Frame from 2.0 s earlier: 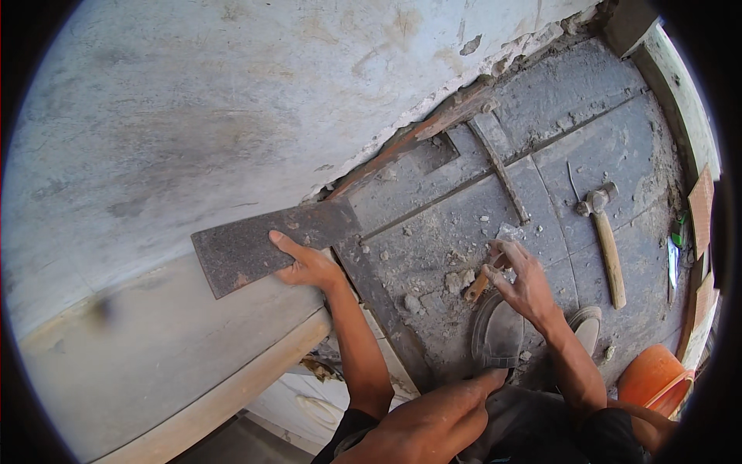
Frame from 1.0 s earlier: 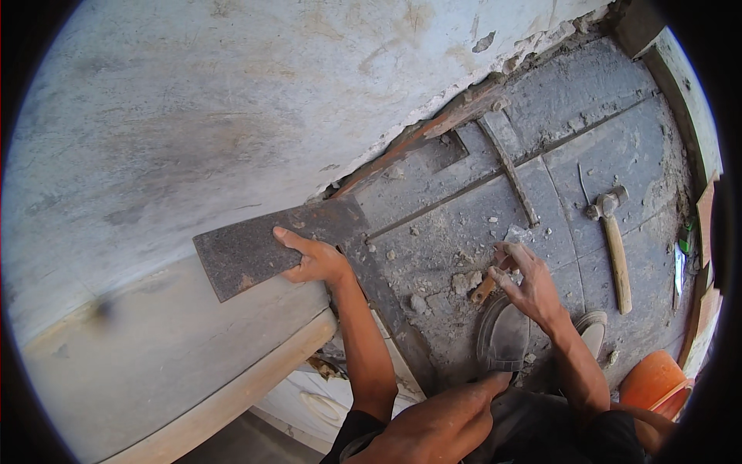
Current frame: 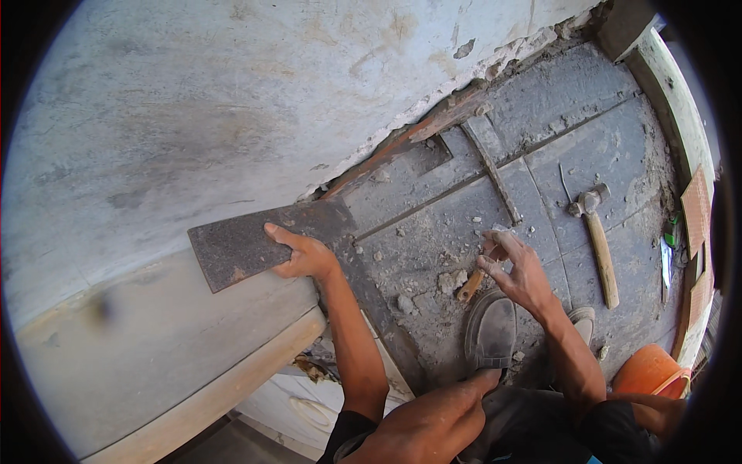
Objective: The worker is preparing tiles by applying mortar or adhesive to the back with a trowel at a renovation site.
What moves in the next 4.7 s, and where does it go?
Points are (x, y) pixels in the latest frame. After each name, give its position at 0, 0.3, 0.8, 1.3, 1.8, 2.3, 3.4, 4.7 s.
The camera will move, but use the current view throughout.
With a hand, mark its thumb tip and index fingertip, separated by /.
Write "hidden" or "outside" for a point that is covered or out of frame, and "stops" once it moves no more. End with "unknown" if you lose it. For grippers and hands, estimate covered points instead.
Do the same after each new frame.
long tile strip with dark face and terracotta back: (264, 242) (265, 241) (276, 247) (573, 79) (539, 46) (536, 45) (537, 45) (531, 56)
left hand: (270, 226)/(266, 233) (271, 225)/(268, 231) (281, 241)/(291, 241) (566, 181)/(510, 120) (495, 233)/(470, 210) (492, 230)/(474, 211) (407, 194)/(383, 189) (327, 185)/(346, 185)
right hand: (485, 263)/(490, 236) (485, 262)/(489, 235) (452, 286)/(454, 258) (504, 176)/(508, 143) (517, 106)/(521, 101) (512, 103)/(518, 101) (512, 102)/(519, 100) (505, 109)/(509, 105)

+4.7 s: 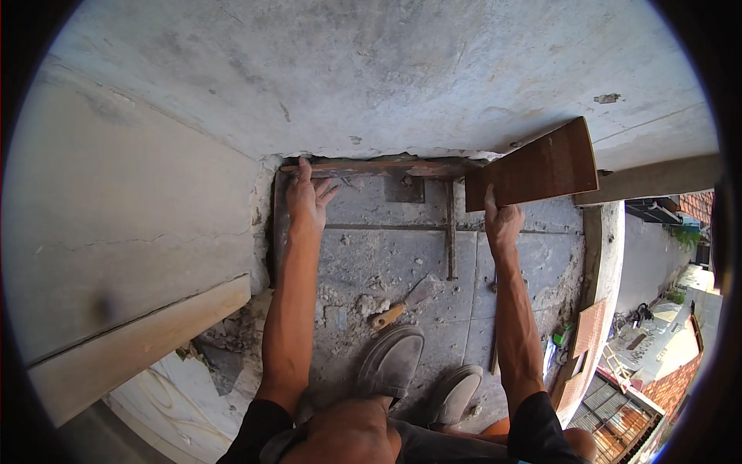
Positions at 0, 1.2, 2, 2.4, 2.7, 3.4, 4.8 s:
long tile strip with dark face and terracotta back: (534, 171) (532, 167) (556, 191) (574, 280) (580, 284) (574, 282) (565, 285)
left hand: (304, 159)/(308, 169) (298, 161)/(302, 164) (304, 160)/(309, 168) (312, 157)/(316, 166) (311, 157)/(315, 165) (308, 160)/(309, 160) (292, 153)/(300, 154)
right hand: (490, 191)/(494, 190) (489, 192)/(491, 187) (511, 212)/(513, 206) (551, 287)/(553, 279) (558, 290)/(560, 281) (553, 290)/(556, 282) (539, 302)/(533, 294)

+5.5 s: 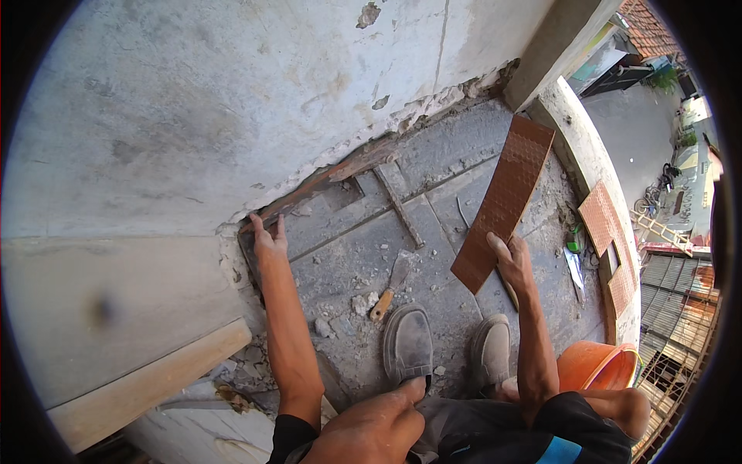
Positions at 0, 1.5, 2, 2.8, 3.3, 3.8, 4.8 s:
long tile strip with dark face and terracotta back: (506, 204) (441, 104) (439, 102) (433, 106) (402, 116) (322, 152) (251, 204)
left hand: (247, 214)/(258, 212) (281, 203)/(278, 214) (281, 203)/(278, 217) (282, 203)/(277, 217) (281, 200)/(276, 215) (275, 208)/(277, 213) (254, 248)/(243, 239)
right hand: (493, 237)/(488, 233) (413, 148)/(418, 145) (412, 147)/(416, 144) (407, 149)/(410, 144) (381, 170)/(385, 165) (321, 204)/(323, 191) (285, 246)/(280, 220)

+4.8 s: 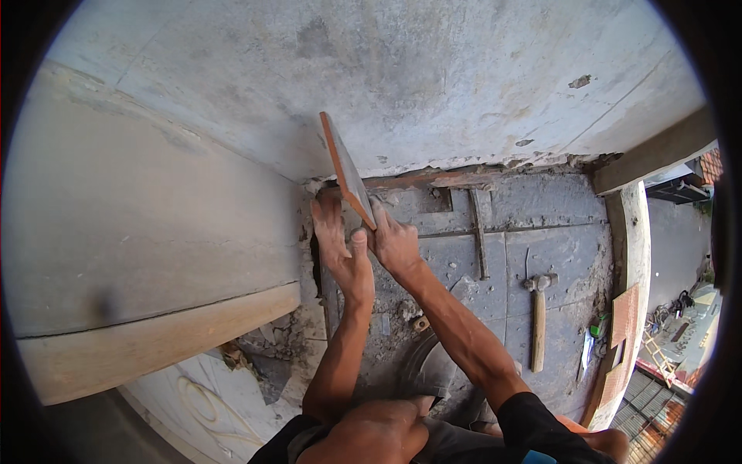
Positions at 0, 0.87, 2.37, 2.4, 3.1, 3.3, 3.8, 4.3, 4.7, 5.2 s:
long tile strip with dark face and terracotta back: (348, 172) (267, 199) (555, 163) (552, 163) (551, 162) (550, 163) (583, 183) (602, 335) (570, 354) (564, 348)
left hand: (353, 219)/(333, 204) (295, 199)/(276, 201) (491, 340)/(497, 318) (491, 341)/(497, 320) (493, 343)/(498, 324) (492, 344)/(498, 324) (491, 341)/(496, 321) (479, 314)/(479, 297) (418, 205)/(410, 201) (463, 179)/(459, 184)
right hand: (365, 227)/(372, 200) (415, 309)/(419, 287) (526, 196)/(528, 198) (524, 195)/(526, 198) (518, 188)/(519, 187) (517, 189)/(519, 189) (547, 215)/(547, 216) (582, 362)/(584, 370) (552, 369)/(556, 377) (551, 371)/(556, 379)

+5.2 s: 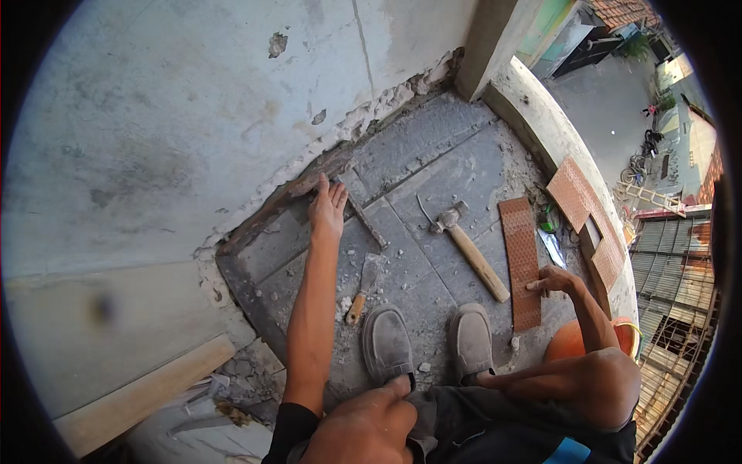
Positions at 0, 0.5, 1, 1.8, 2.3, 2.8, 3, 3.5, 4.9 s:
wooden-handled hammer: (473, 253) (473, 253) (473, 253) (447, 181) (392, 212) (387, 207) (377, 204) (359, 235) (354, 216)
left hand: (318, 177)/(326, 179) (308, 169)/(314, 172) (303, 173)/(306, 174) (309, 168)/(321, 172) (307, 173)/(310, 173) (308, 171)/(313, 175) (307, 171)/(312, 176) (274, 196)/(287, 202) (271, 200)/(274, 201)
right hand: (527, 289)/(541, 292) (525, 285)/(540, 286) (461, 233)/(448, 212) (495, 173)/(499, 181) (425, 225)/(429, 233) (420, 219)/(424, 226) (416, 217)/(419, 225) (397, 249)/(404, 255) (394, 226)/(402, 232)

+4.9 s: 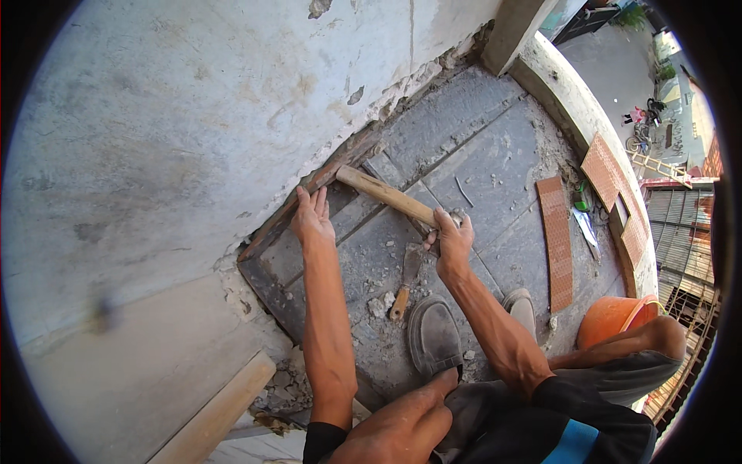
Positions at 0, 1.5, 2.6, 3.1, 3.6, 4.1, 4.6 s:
long tile strip with dark face and terracotta back: (558, 242) (558, 242) (558, 242) (558, 242) (558, 242) (575, 236) (519, 138)
wooden-handled hammer: (397, 200) (534, 210) (516, 214) (513, 219) stops
left hand: (297, 188)/(299, 188) (452, 269)/(432, 249) (487, 329)/(482, 304) (500, 287)/(500, 265) (499, 294)/(503, 272) (536, 275)/(531, 253) (514, 143)/(504, 138)
right hand: (441, 208)/(448, 214) (544, 211)/(539, 218) (525, 226)/(527, 232) (524, 239)/(532, 242) (543, 265)/(564, 246) (584, 260)/(573, 245) (567, 223)/(546, 222)

